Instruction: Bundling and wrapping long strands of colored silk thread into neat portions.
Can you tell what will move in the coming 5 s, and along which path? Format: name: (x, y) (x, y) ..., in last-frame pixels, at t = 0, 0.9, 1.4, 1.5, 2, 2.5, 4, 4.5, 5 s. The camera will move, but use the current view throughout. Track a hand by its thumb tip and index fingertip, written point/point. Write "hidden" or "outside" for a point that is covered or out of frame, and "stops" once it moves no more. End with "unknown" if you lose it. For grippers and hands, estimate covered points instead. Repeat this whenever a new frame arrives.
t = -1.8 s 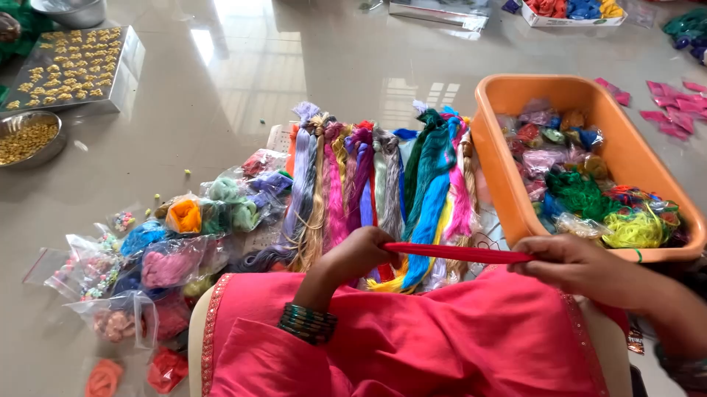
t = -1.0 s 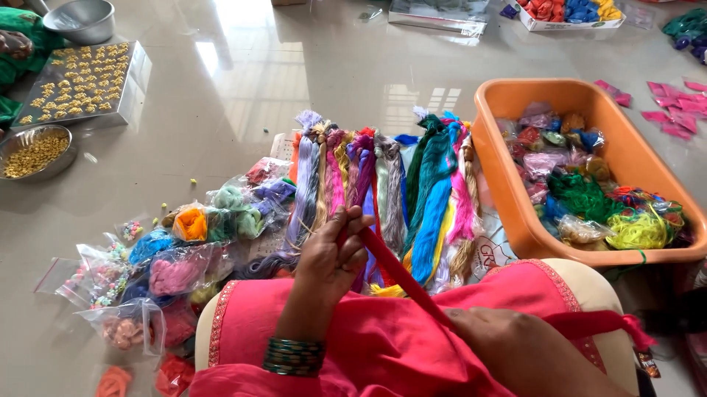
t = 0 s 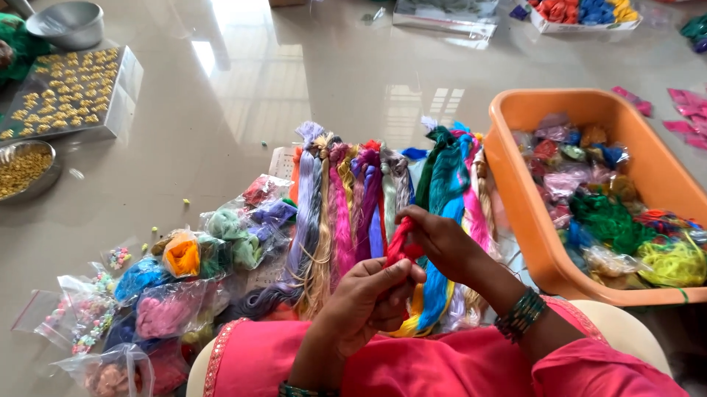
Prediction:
red silk thread skein: (400, 243) (375, 245) (376, 256) (378, 256) (378, 249) (374, 250) (375, 254) (381, 256) (381, 249)
left hand: (400, 262)/(421, 280) (372, 245)/(385, 259) (376, 253)/(384, 268) (376, 253)/(384, 267) (384, 251)/(386, 256) (377, 256)/(373, 262) (378, 265)/(371, 268) stops
right hand: (409, 232)/(399, 218) (399, 258)/(394, 242) (398, 263)/(405, 251) (396, 264)/(405, 252) (402, 251)/(408, 240) (401, 259)/(389, 259) (384, 273)/(387, 271) (392, 270)/(395, 268) (389, 268)/(385, 240)

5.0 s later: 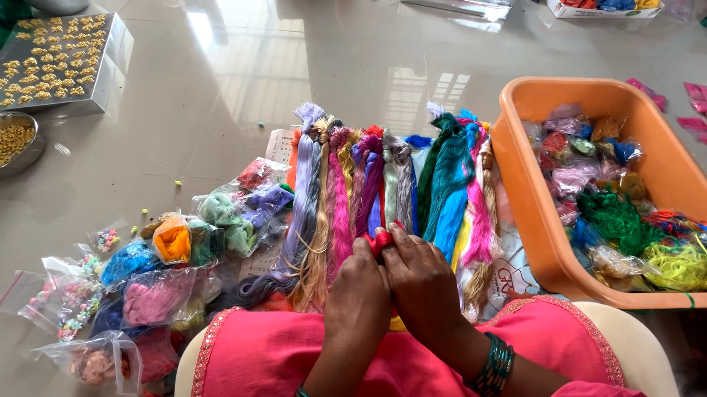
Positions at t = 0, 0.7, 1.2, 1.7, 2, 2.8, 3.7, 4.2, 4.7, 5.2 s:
red silk thread skein: (380, 240) (381, 263) (383, 251) (383, 247) (392, 248) (401, 232) (404, 265) (398, 262) (404, 242) (417, 268)
left hand: (378, 262)/(365, 255) (384, 284)/(379, 286) (379, 265)/(385, 259) (369, 254)/(367, 237) (377, 260)/(382, 240) (360, 256)/(364, 245) (368, 256)/(382, 255) (378, 264)/(387, 259) (344, 247)/(345, 248) (388, 302)/(379, 233)
right hand: (388, 261)/(385, 232) (384, 280)/(381, 270) (390, 260)/(390, 256) (408, 238)/(401, 247) (413, 223)/(408, 237) (441, 205)/(428, 205) (440, 287)/(420, 247) (414, 282)/(389, 269) (434, 231)/(425, 246) (419, 253)/(405, 267)

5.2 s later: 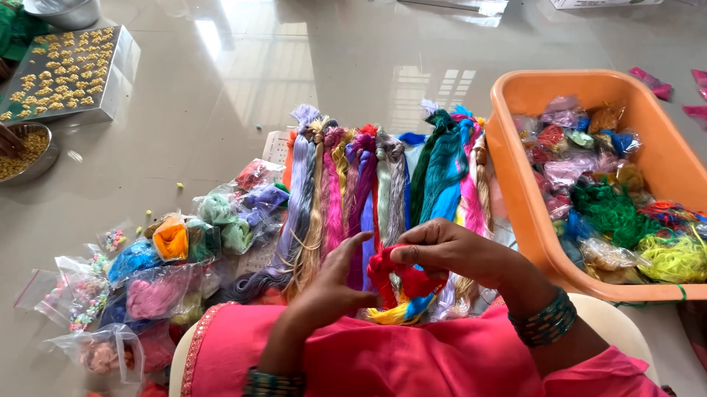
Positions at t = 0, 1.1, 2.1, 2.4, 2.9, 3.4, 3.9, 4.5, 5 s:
red silk thread skein: (398, 268) (403, 227) (344, 243) (330, 248) (383, 329) (385, 296) (379, 296) (376, 285) (393, 272)
left hand: (377, 302)/(367, 234) (406, 229)/(427, 247) (212, 292)/(229, 297) (218, 259)/(230, 270) (335, 279)/(407, 342) (382, 311)/(387, 293) (375, 294)/(373, 276) (354, 269)/(363, 272) (345, 272)/(345, 263)
right hand: (398, 252)/(387, 267) (389, 304)/(376, 288) (477, 197)/(463, 191) (446, 247)/(429, 239) (395, 275)/(377, 263) (396, 267)/(386, 282) (398, 280)/(395, 303) (389, 302)/(374, 271) (415, 247)/(403, 244)

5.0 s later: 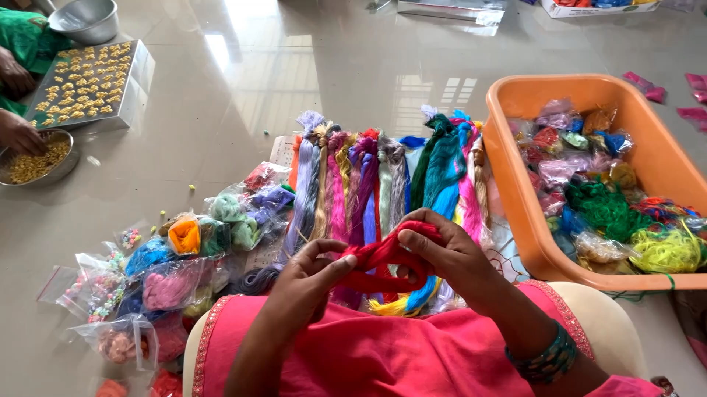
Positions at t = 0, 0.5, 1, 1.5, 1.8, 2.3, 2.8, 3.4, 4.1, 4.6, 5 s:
red silk thread skein: (389, 257) (388, 269) (378, 287) (390, 275) (380, 298) (376, 293) (391, 258) (384, 209) (368, 260) (383, 259) (393, 249)
left hand: (344, 257)/(344, 249) (343, 279)/(347, 267) (350, 283)/(354, 258) (356, 288)/(345, 274) (358, 270)/(343, 253) (346, 270)/(341, 278) (354, 296)/(361, 297) (317, 227)/(324, 243) (351, 242)/(375, 279) (378, 273)/(386, 262) (380, 261)/(370, 231)
right hand: (409, 232)/(399, 230) (417, 226)/(403, 228) (374, 295)/(359, 286) (397, 260)/(379, 258) (376, 310)/(364, 314) (383, 275)/(367, 280) (417, 236)/(408, 224) (445, 189)/(440, 178) (375, 233)/(361, 232) (377, 233)/(374, 232) (386, 227)/(384, 229)

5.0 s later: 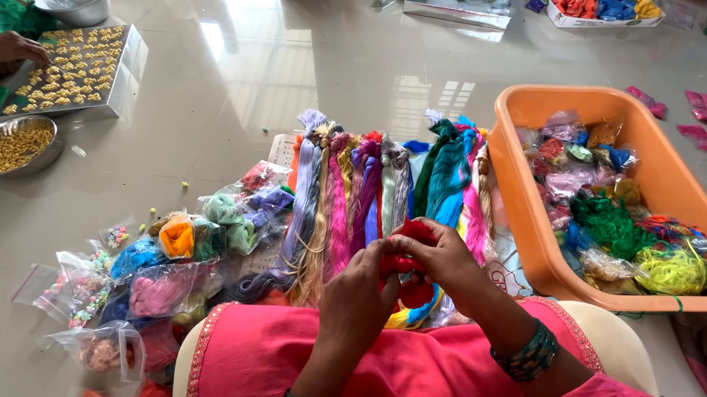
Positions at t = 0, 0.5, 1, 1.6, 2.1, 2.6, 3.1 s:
red silk thread skein: (407, 260) (397, 264) (387, 273) (389, 274) (364, 255) (363, 259) (403, 293)
left hand: (394, 273)/(383, 241) (374, 260)/(382, 265) (361, 257)/(373, 269) (383, 274)/(382, 272) (348, 245)/(367, 260) (333, 233)/(335, 235) (391, 256)/(389, 261)
right hand: (399, 237)/(395, 238) (402, 260)/(390, 231) (396, 274)/(377, 254) (394, 258)/(378, 267) (379, 273)/(368, 225) (407, 240)/(403, 229) (399, 251)/(372, 254)

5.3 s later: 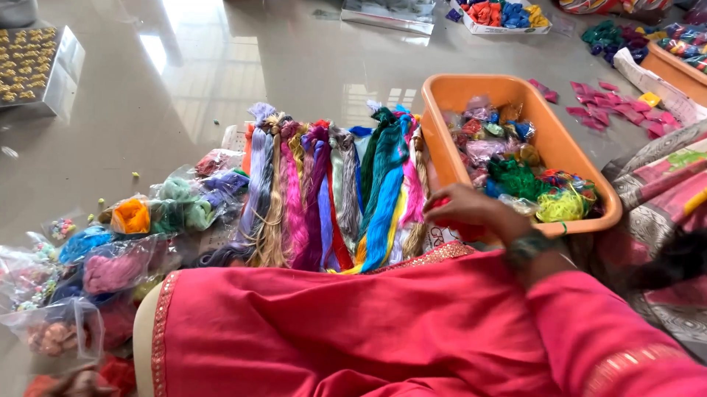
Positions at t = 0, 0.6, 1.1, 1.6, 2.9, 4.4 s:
red silk thread skein: (442, 205) (427, 224) (494, 229) (543, 233) (531, 267) (451, 209)
left hand: (17, 334)/(35, 327) (396, 287)/(387, 262) (381, 286)/(346, 285) (390, 290)/(371, 280) (414, 314)/(411, 311) (417, 273)/(420, 277)
right hand: (430, 219)/(431, 218) (428, 237)/(425, 223) (488, 245)/(500, 232) (536, 250)/(544, 239) (509, 274)/(530, 258) (436, 212)/(431, 213)

